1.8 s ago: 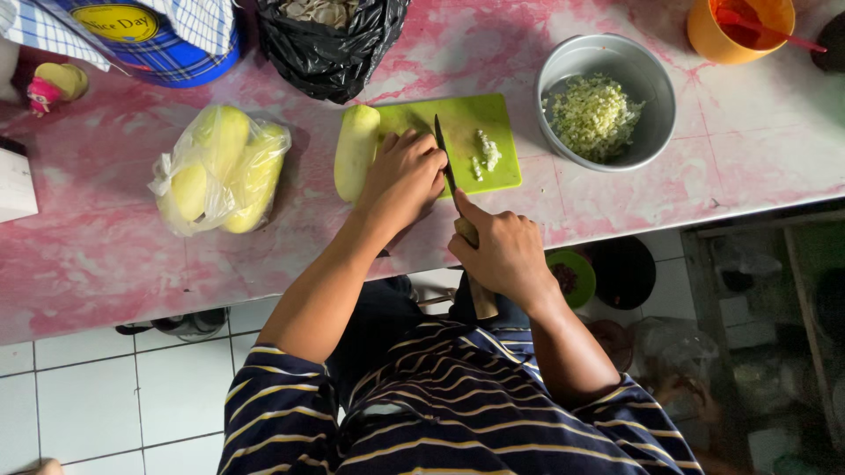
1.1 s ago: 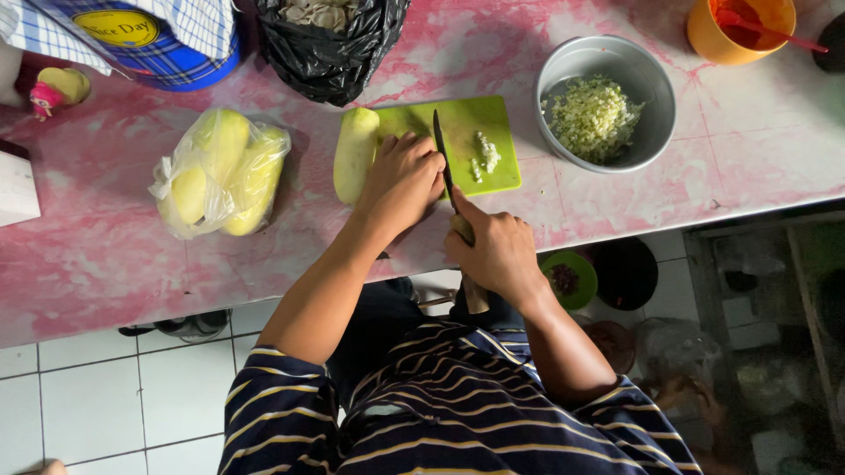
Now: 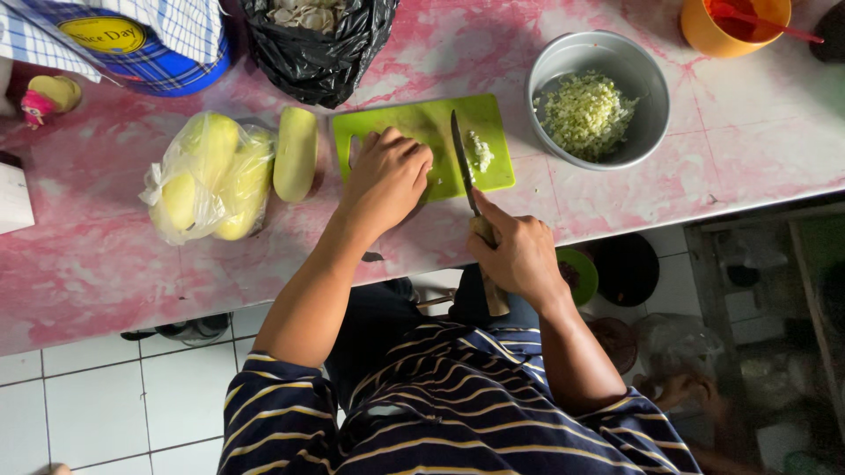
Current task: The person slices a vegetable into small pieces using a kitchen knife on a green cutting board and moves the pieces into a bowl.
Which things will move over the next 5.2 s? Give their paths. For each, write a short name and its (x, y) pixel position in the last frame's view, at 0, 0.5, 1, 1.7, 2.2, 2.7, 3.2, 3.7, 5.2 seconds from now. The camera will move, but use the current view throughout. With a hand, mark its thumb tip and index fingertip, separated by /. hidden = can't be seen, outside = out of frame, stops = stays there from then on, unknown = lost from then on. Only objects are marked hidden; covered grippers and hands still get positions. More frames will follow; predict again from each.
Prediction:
kitchen knife with wooden handle: (474, 206) (473, 207) (463, 215) (467, 211) (466, 210) (457, 202) (458, 205) (456, 205) (450, 209)
right hand: (477, 238)/(474, 190) (478, 243)/(476, 192) (468, 250)/(463, 200) (473, 246)/(469, 196) (471, 246)/(468, 194) (459, 236)/(456, 187) (460, 237)/(456, 189) (457, 236)/(455, 186) (450, 242)/(449, 192)

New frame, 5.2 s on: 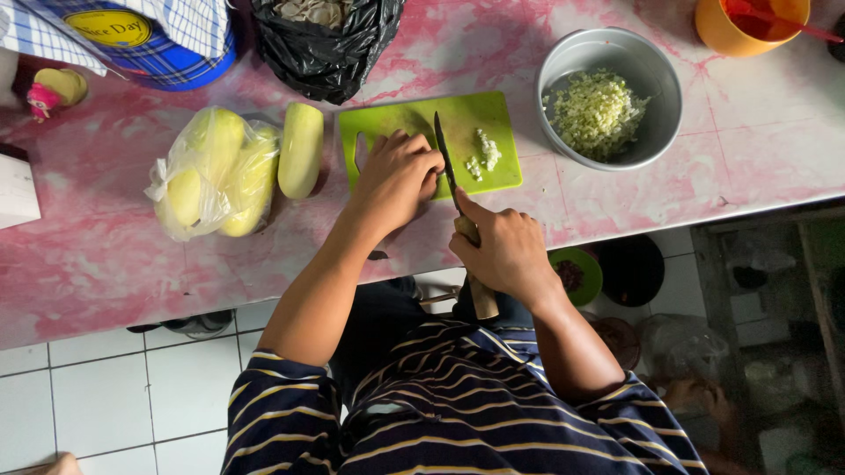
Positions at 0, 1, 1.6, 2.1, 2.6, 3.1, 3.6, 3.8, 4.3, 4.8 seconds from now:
kitchen knife with wooden handle: (457, 206) (457, 205) (455, 200) (452, 208) (447, 204) (462, 199) (491, 199) (478, 211) (488, 208) (479, 215)
left hand: (432, 175)/(435, 173) (430, 178)/(435, 173) (428, 181)/(432, 174) (429, 180)/(431, 175) (429, 181)/(429, 175) (431, 168)/(431, 166) (416, 192)/(432, 179) (427, 189)/(431, 180) (445, 173)/(443, 167) (448, 180)/(450, 176)
right hand: (457, 239)/(456, 189) (456, 239)/(457, 188) (455, 228)/(453, 182) (450, 241)/(450, 190) (445, 237)/(447, 188) (459, 230)/(462, 184) (492, 227)/(494, 181) (482, 239)/(477, 192) (490, 237)/(490, 188) (477, 247)/(477, 197)

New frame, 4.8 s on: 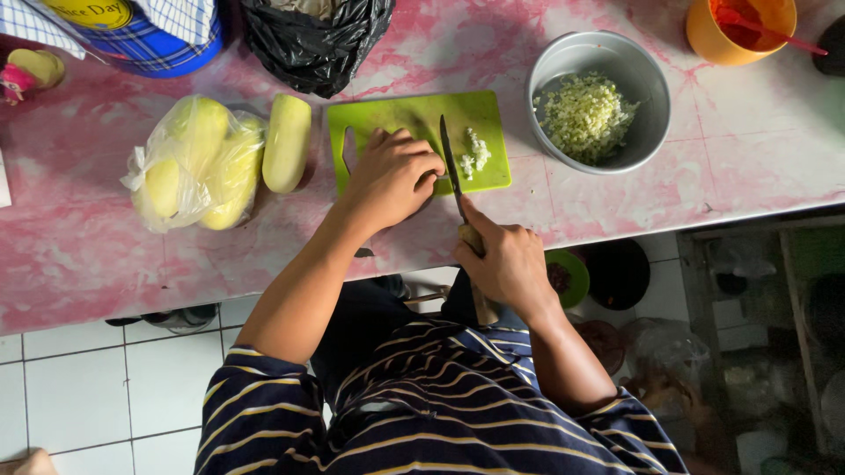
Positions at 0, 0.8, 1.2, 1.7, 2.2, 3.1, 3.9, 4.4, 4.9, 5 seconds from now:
kitchen knife with wooden handle: (463, 214) (456, 204) (456, 209) (457, 210) (457, 210) (454, 209) (454, 210) (453, 208) (449, 210) (447, 205)
right hand: (461, 247)/(462, 196) (452, 238)/(455, 189) (453, 241)/(456, 192) (451, 243)/(456, 192) (453, 242)/(455, 194) (448, 244)/(453, 195) (451, 239)/(453, 191) (452, 235)/(451, 187) (446, 245)/(448, 193) (443, 238)/(445, 188)

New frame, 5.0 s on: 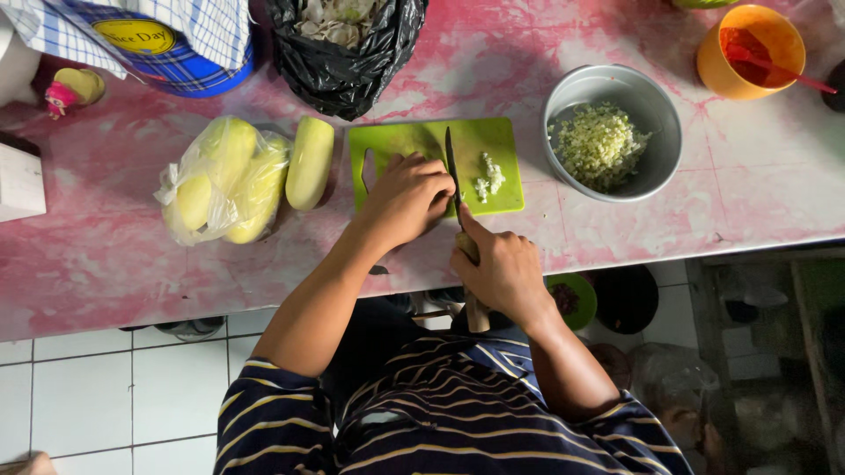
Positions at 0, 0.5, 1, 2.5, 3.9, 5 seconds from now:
kitchen knife with wooden handle: (462, 222) (465, 226) (460, 223) (487, 234) (490, 228) (468, 231)
left hand: (444, 200)/(446, 197) (442, 200)/(443, 195) (445, 200)/(445, 196) (457, 200)/(476, 188) (449, 197)/(447, 194) (448, 197)/(448, 195)
right hand: (457, 253)/(461, 205) (463, 257)/(465, 206) (455, 259)/(460, 208) (488, 261)/(493, 213) (492, 258)/(496, 211) (462, 263)/(465, 218)

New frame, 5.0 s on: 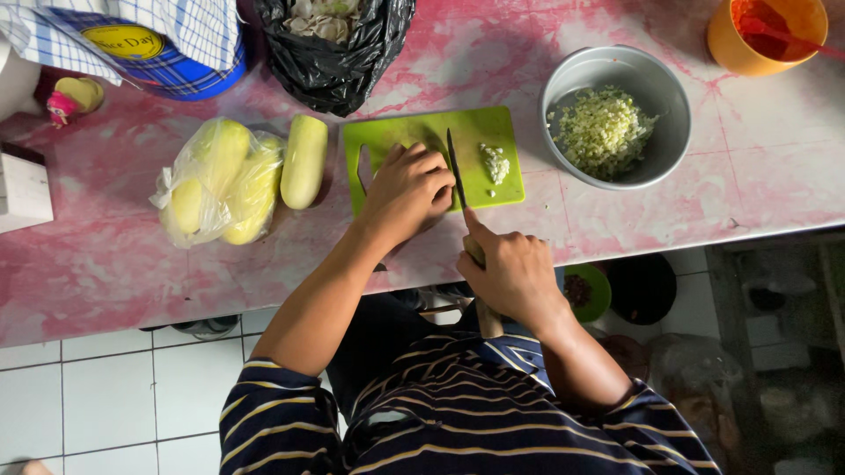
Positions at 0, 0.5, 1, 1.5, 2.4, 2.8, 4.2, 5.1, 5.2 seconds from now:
kitchen knife with wooden handle: (469, 224) (460, 208) (465, 204) (507, 214) (483, 220) (484, 221) (459, 212) stops
left hand: (447, 190)/(448, 188) (443, 195)/(446, 190) (442, 190)/(448, 183) (427, 180)/(428, 173) (423, 162)/(419, 162) (442, 178)/(438, 173) (434, 188)/(438, 183) stops
right hand: (464, 257)/(465, 211) (457, 241)/(459, 193) (463, 236)/(467, 191) (511, 242)/(511, 196) (488, 247)/(489, 201) (481, 252)/(487, 206) (458, 243)/(456, 192) stops

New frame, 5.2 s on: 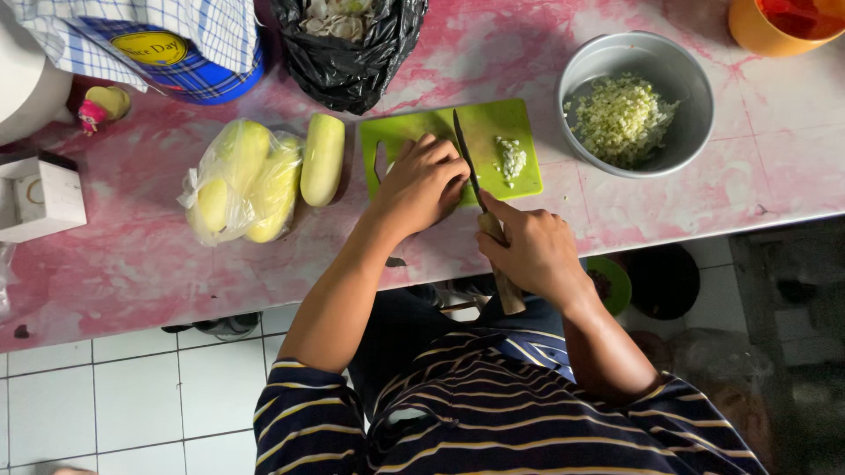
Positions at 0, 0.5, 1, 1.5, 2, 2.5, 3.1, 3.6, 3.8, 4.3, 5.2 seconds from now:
kitchen knife with wooden handle: (483, 207) (486, 219) (477, 208) (481, 214) (472, 211) (480, 200) (507, 205) (486, 223) (482, 220) (473, 223) (528, 220)
small bunch of cucumber slices: hidden hidden hidden hidden hidden hidden (411, 176) (411, 169) (411, 167) (410, 159) (438, 184)
left hand: (461, 184)/(461, 180) (456, 185)/(456, 181) (455, 189)/(456, 185) (456, 188)/(457, 184) (453, 189)/(454, 186) (455, 191)/(456, 183) (422, 196)/(431, 164) (420, 172)/(413, 166) (416, 168)/(411, 158) (406, 169)/(419, 156) (453, 188)/(446, 178)
right hand: (481, 239)/(482, 190) (483, 251)/(481, 202) (474, 239)/(476, 189) (480, 245)/(478, 198) (471, 243)/(469, 192) (477, 230)/(482, 185) (509, 233)/(509, 191) (486, 252)/(488, 203) (480, 250)/(487, 201) (466, 254)/(475, 204) (531, 253)/(534, 206)

